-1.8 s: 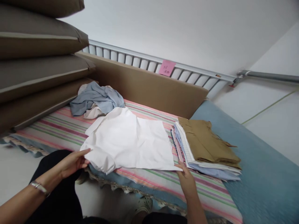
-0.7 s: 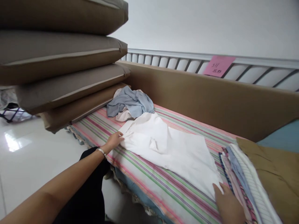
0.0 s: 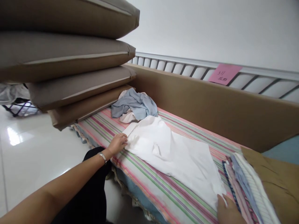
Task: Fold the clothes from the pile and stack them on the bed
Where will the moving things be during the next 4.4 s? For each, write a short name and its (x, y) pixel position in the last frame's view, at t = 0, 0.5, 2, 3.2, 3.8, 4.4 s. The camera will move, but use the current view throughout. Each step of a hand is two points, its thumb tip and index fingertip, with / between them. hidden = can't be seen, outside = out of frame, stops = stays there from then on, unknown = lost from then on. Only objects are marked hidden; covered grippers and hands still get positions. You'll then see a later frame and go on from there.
white shirt: (172, 152) (170, 153) (171, 162) (159, 153) (159, 155) (159, 152)
left hand: (127, 144)/(128, 144) (124, 141)/(123, 142) (119, 149)/(117, 147) (140, 147)/(140, 146) (142, 153)/(143, 154) (143, 142)/(143, 143)
right hand: (222, 193)/(224, 196) (220, 193)/(224, 196) (233, 218)/(234, 215) (152, 158)/(150, 158) (152, 160)/(149, 158) (150, 155)/(151, 155)

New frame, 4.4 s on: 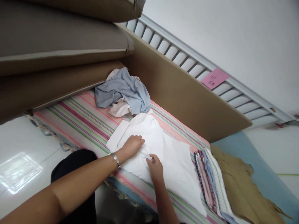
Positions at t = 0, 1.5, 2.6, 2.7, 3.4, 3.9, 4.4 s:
white shirt: (159, 156) (156, 153) (152, 154) (153, 158) (154, 162) (153, 160) (151, 160)
left hand: (141, 144)/(140, 145) (146, 162)/(145, 158) (142, 128)/(143, 133) (142, 131)/(141, 134) (147, 135)/(145, 135) (151, 139)/(147, 140) (146, 146)/(144, 148)
right hand: (148, 158)/(148, 156) (156, 147)/(156, 145) (153, 146)/(151, 141) (155, 154)/(153, 148) (186, 143)/(184, 141) (196, 163)/(193, 161) (193, 173)/(190, 172)

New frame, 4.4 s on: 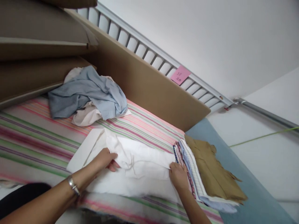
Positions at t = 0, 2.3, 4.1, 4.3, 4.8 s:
white shirt: (131, 168) (135, 167) (107, 163) (107, 161) (119, 156)
left hand: (120, 156)/(119, 159) (125, 164)/(125, 152) (85, 140)/(87, 134) (87, 139)/(86, 133) (103, 132)/(103, 129)

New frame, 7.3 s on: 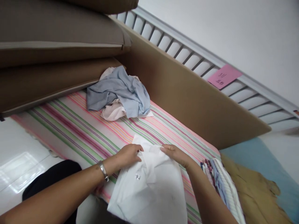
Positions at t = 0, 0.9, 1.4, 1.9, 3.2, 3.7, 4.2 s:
white shirt: (150, 185) (145, 186) (143, 177) (151, 179) (174, 184) (160, 179) (156, 184)
left hand: (142, 160)/(144, 154) (131, 151)/(133, 150) (135, 147)/(133, 147) (128, 151)/(133, 149) (129, 162)/(125, 162) (112, 144)/(108, 142) (111, 153)/(111, 145)
right hand: (160, 148)/(160, 154) (141, 142)/(146, 143) (148, 129)/(151, 133) (139, 174)/(145, 157) (227, 219)/(217, 206) outside/(214, 216) unknown

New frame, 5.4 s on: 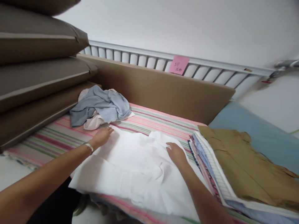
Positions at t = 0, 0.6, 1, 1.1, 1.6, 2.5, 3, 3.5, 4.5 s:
white shirt: (138, 171) (134, 171) (136, 172) (140, 175) (140, 179) (147, 176) (143, 180) (139, 173) (174, 177)
left hand: (109, 134)/(114, 131) (112, 127)/(114, 128) (101, 136)/(101, 138) (95, 145)/(96, 147) (88, 155)/(94, 157) (108, 157)/(108, 147) (94, 151)/(89, 147) (97, 153)/(92, 156) (202, 174)/(195, 169)
right hand: (169, 147)/(167, 143) (167, 138)/(165, 137) (181, 159)/(178, 158) (183, 175)/(178, 172) (178, 183)/(177, 180) (169, 166)/(172, 158) (142, 180)/(146, 165) (138, 184)/(143, 168) (268, 221)/(237, 201)

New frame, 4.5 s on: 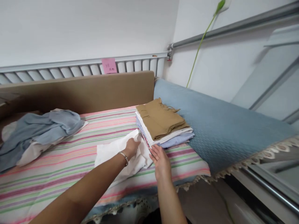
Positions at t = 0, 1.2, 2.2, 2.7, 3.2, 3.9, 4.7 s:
white shirt: (122, 156) (122, 158) (90, 172) (93, 173) (90, 173) (76, 174) (149, 63)
left hand: (140, 141)/(137, 141) (104, 160)/(103, 162) (83, 174)/(84, 161) (86, 172)/(86, 161) (85, 172)/(86, 161) (73, 171)/(72, 159) unknown
right hand: (161, 146)/(155, 145) (142, 154)/(147, 151) (64, 180)/(66, 167) (104, 159)/(110, 150) (107, 155)/(113, 159) (84, 149)/(94, 146) (157, 59)/(152, 61)

